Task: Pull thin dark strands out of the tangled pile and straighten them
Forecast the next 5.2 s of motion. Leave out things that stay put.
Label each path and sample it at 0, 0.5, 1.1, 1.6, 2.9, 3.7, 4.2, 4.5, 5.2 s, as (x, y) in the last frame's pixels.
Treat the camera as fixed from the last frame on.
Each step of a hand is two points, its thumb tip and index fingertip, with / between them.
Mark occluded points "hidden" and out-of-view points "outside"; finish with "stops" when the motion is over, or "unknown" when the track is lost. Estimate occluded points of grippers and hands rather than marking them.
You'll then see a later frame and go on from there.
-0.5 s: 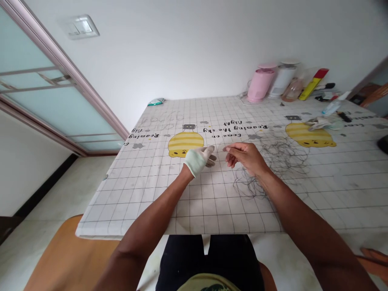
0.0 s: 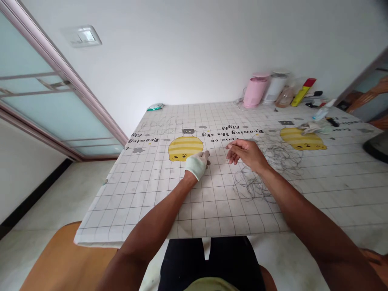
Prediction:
thin dark strand: (225, 150) (199, 131) (178, 124) (184, 118) (187, 121) stops
thin dark strand: hidden hidden hidden hidden hidden hidden (250, 140) (252, 136) (218, 148)
left hand: (208, 153)/(211, 160) (216, 162)/(218, 164) (220, 162)/(219, 170) (219, 163)/(219, 172) (212, 158)/(215, 165) (214, 160)/(216, 165) (214, 159)/(216, 166) (213, 156)/(215, 162) (212, 153)/(213, 154)
right hand: (227, 145)/(227, 150) (204, 127)/(208, 130) (184, 125)/(186, 125) (187, 120)/(190, 118) (251, 141)/(249, 142) (243, 142)/(243, 144) (253, 141)/(252, 143) (255, 134)/(253, 136) (222, 146)/(221, 148)

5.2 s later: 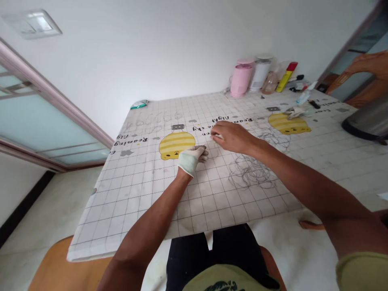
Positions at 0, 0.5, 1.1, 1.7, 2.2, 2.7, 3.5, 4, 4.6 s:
thin dark strand: (210, 142) (207, 150) (209, 155) (212, 149) (216, 151) (220, 159) (215, 155) (213, 153) (215, 152)
left hand: (205, 147)/(207, 148) (204, 143)/(203, 144) (207, 147)/(209, 149) (211, 152)/(212, 154) (215, 153)/(216, 157) (220, 159)/(219, 162) (211, 152)/(212, 148) (211, 144)/(209, 144) (207, 144)/(205, 152)
right hand: (214, 139)/(214, 141) (210, 143)/(209, 150) (208, 153)/(210, 160) (218, 145)/(213, 139) (222, 144)/(217, 142) (226, 140)/(220, 150) (219, 155)/(222, 163) (217, 150)/(220, 159) (218, 151)/(222, 161)

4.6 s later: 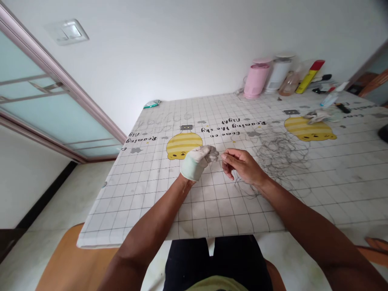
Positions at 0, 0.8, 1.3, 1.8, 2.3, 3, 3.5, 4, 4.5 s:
thin dark strand: (219, 156) (218, 162) (220, 155) (221, 156) (224, 164) (220, 156) (222, 155) (214, 145) (183, 126)
left hand: (211, 147)/(209, 155) (219, 158)/(220, 166) (214, 153)/(217, 158) (221, 162)/(221, 167) (227, 173)/(221, 180) (216, 153)/(218, 159) (203, 140)/(210, 148) (213, 156)/(214, 162) (213, 159)/(216, 164)
right hand: (222, 155)/(227, 165) (221, 163)/(223, 170) (225, 150)/(227, 155) (226, 149)/(222, 149) (228, 155)/(228, 153) (225, 153)/(225, 160) (225, 151)/(227, 160) (214, 139)/(219, 147) (182, 121)/(184, 124)

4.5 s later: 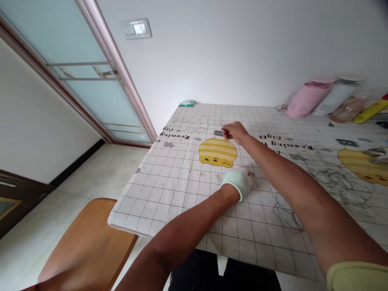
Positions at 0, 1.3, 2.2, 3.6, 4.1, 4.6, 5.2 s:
thin dark strand: (221, 132) (231, 124) stops
thin dark strand: hidden hidden (284, 158) (259, 162) (254, 164) (253, 167) (256, 169)
left hand: (251, 173)/(250, 179) (246, 169)/(247, 175) (242, 167)/(242, 174) unknown
right hand: (221, 127)/(223, 130) (261, 136)/(264, 138) (283, 157)/(284, 155) (263, 155)/(264, 164) (260, 158)/(256, 169) (254, 164)/(258, 175) (258, 170)/(262, 175)

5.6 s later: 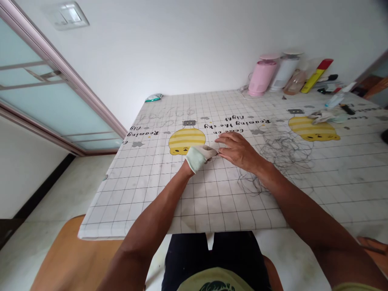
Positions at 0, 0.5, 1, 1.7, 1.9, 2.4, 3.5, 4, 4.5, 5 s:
thin dark strand: (218, 153) (218, 151) (218, 147) (218, 146) (216, 147) (216, 147) (212, 150) (217, 143) stops
left hand: (218, 152)/(209, 159) (216, 150)/(209, 157) (214, 147)/(207, 156) (213, 146)/(206, 155) (212, 146)/(207, 154) (211, 146)/(205, 154) (211, 138)/(208, 143) (215, 140)/(211, 145) stops
right hand: (220, 153)/(219, 155) (219, 151)/(225, 158) (223, 150)/(222, 155) (222, 150)/(220, 151) (223, 153)/(215, 148) (223, 150)/(216, 148) (215, 150)/(214, 158) (226, 141)/(219, 139) (230, 141)/(222, 138) (232, 136)/(223, 138)

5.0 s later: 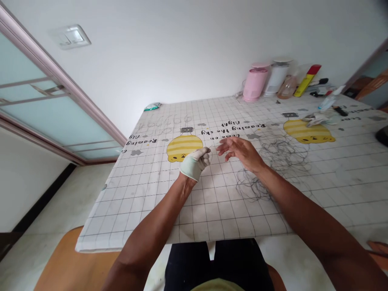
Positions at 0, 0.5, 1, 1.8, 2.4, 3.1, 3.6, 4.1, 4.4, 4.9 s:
thin dark strand: (214, 149) (212, 154) (212, 150) (214, 152) (213, 154) (214, 153) (214, 131) (201, 122) (202, 117) (201, 118)
left hand: (209, 148)/(207, 150) (210, 150)/(211, 150) (209, 155)/(212, 150) (210, 149)/(212, 149) (210, 151)/(210, 150) (198, 145)/(201, 148) (202, 153)/(207, 157) (207, 155)/(211, 155) stops
right hand: (227, 143)/(219, 144) (214, 155)/(213, 157) (220, 157)/(213, 150) (222, 156)/(216, 158) (220, 157)/(213, 158) (221, 153)/(216, 155) (219, 131)/(216, 133) (206, 122)/(204, 124) (206, 117)/(205, 118) (203, 116)/(205, 115)

